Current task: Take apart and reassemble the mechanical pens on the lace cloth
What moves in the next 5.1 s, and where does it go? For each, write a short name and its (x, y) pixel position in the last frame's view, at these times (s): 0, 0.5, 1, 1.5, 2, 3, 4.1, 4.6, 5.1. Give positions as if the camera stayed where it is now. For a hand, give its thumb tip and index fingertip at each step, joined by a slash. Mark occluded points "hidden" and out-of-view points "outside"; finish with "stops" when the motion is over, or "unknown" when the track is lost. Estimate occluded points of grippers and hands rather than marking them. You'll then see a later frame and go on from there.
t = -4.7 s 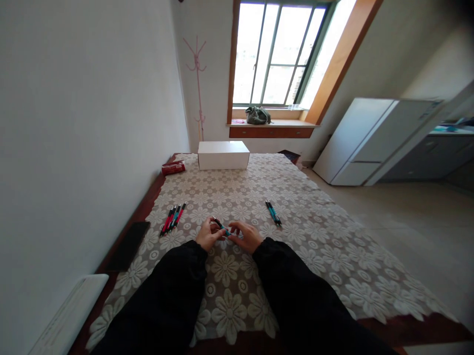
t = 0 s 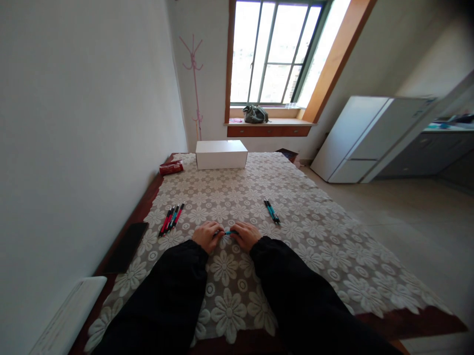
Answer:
teal and black pen: (228, 233) (232, 230) (235, 230) (238, 226) (240, 226) (239, 228) (243, 225) stops
black pen grip section: hidden (220, 231) (218, 230) (212, 228) (213, 227) (215, 229) (213, 227) (210, 228) (213, 233)
left hand: (224, 235)/(224, 234) (222, 234)/(223, 232) (219, 233)/(220, 231) (213, 230)/(215, 229) (214, 229)/(217, 227) (218, 231)/(220, 229) (214, 229)/(217, 227) (215, 228)/(216, 228) (220, 236)/(220, 234)
right hand: (231, 236)/(230, 234) (234, 234)/(230, 231) (236, 232)/(232, 230) (244, 233)/(234, 229) (247, 229)/(237, 226) (237, 231)/(236, 230) (241, 227)/(240, 226) stops

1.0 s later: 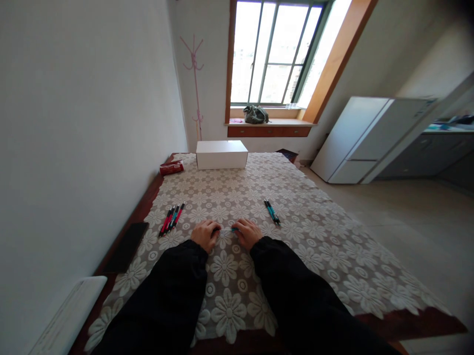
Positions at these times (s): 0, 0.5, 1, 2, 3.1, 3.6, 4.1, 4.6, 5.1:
teal and black pen: (235, 230) (238, 227) (240, 227) stops
right hand: (236, 232)/(232, 230) (244, 233)/(235, 229) (247, 229)/(237, 227) (237, 232)/(237, 230) (241, 227)/(240, 227) (242, 226)/(240, 225) (241, 227)/(240, 227) stops

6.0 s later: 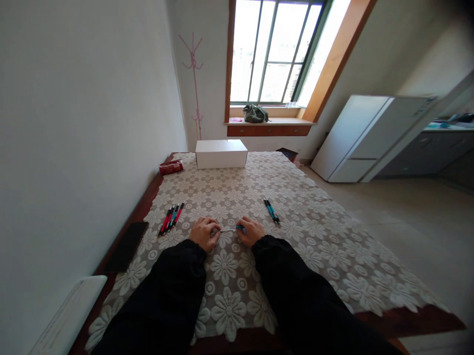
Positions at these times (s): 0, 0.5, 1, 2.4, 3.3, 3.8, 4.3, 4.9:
left hand: (220, 234)/(220, 231) (216, 234)/(219, 229) (209, 229)/(213, 226) (212, 228)/(213, 226) (212, 230)/(216, 224) (220, 233)/(221, 231) stops

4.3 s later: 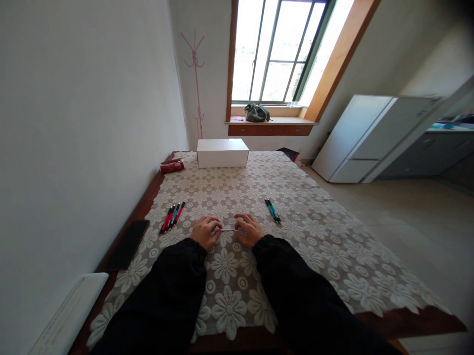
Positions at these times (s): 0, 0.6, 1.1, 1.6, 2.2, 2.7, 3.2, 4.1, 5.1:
teal and black pen: (240, 231) (239, 230) (240, 232) (240, 230) (241, 228) (243, 221) (231, 230) (243, 220) (256, 221)
right hand: (238, 233)/(236, 231) (239, 233)/(236, 231) (237, 235)/(235, 234) (232, 233)/(230, 233) (236, 228)/(234, 228) (243, 224)/(240, 223) (232, 232)/(230, 231) (243, 220)/(240, 217) (236, 231)/(235, 231)

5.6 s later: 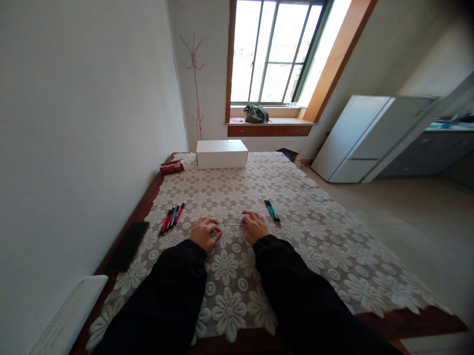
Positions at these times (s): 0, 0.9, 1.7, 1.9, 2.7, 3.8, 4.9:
left hand: (220, 234)/(220, 234) (218, 230)/(218, 229) (221, 231)/(221, 231) (222, 231)/(222, 230) (213, 228)/(217, 225) (217, 230)/(221, 227) (223, 236)/(226, 234)
right hand: (244, 225)/(241, 225) (242, 227)/(239, 227) (235, 231)/(232, 232) (234, 231)/(232, 233) (237, 229)/(235, 229) (238, 229)/(235, 229) (233, 232)/(229, 231)

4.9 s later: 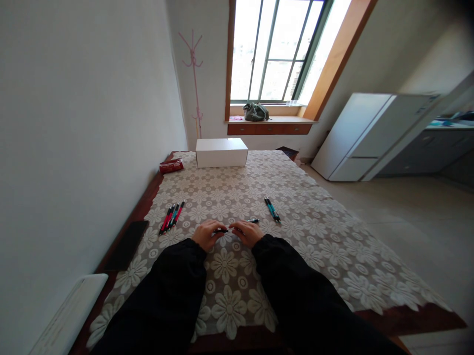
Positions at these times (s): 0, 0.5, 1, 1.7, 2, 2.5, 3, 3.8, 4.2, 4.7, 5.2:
teal and black pen: (253, 221) (253, 221) (253, 221) (244, 222) (244, 223) (240, 222) (240, 223) (235, 227) (234, 228) (230, 229) (228, 230)
right hand: (233, 231)/(229, 229) (233, 232)/(227, 227) (232, 232)/(227, 227) (246, 222)/(240, 217) (243, 224)/(240, 223) (239, 224)/(236, 223) (238, 225)/(235, 224) (235, 229)/(231, 228) (234, 232)/(230, 229) stops

